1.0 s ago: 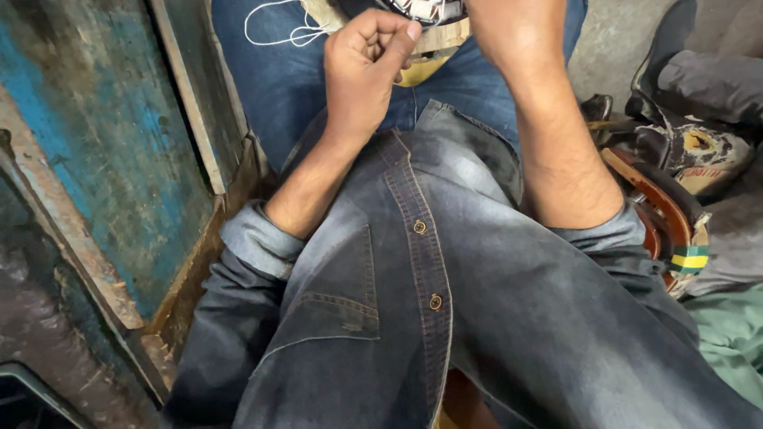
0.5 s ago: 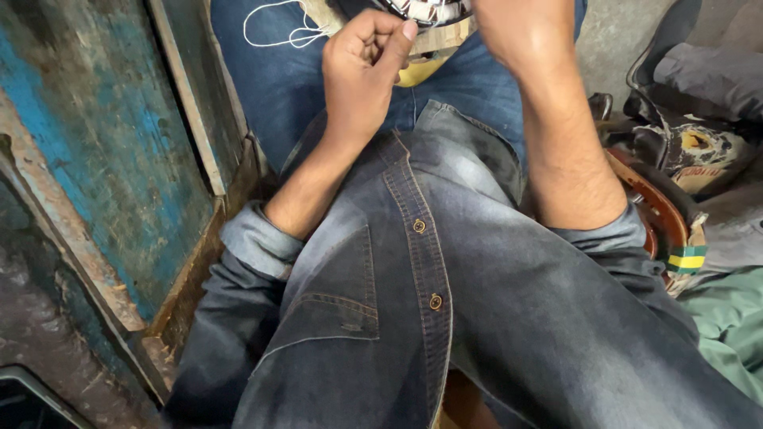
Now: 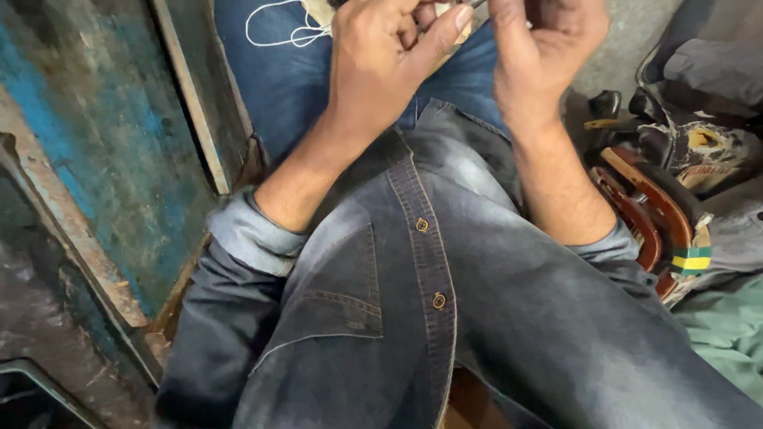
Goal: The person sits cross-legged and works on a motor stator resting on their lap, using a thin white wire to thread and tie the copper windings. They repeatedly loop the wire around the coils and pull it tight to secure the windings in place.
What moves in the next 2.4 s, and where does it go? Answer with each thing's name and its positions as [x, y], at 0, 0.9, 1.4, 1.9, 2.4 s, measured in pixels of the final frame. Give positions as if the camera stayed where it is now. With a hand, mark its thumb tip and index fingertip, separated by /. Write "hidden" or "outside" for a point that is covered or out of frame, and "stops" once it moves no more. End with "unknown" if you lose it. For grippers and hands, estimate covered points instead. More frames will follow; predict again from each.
thin white tying wire: [300, 35] [322, 32] stops
left hand: [461, 7]/[433, 18] [439, 43]/[417, 62] [450, 37]/[435, 46] [451, 36]/[442, 38] [443, 27]/[422, 47]
right hand: outside [460, 58]/[459, 53] [484, 34]/[489, 28] [477, 33]/[479, 22] [468, 34]/[468, 24]

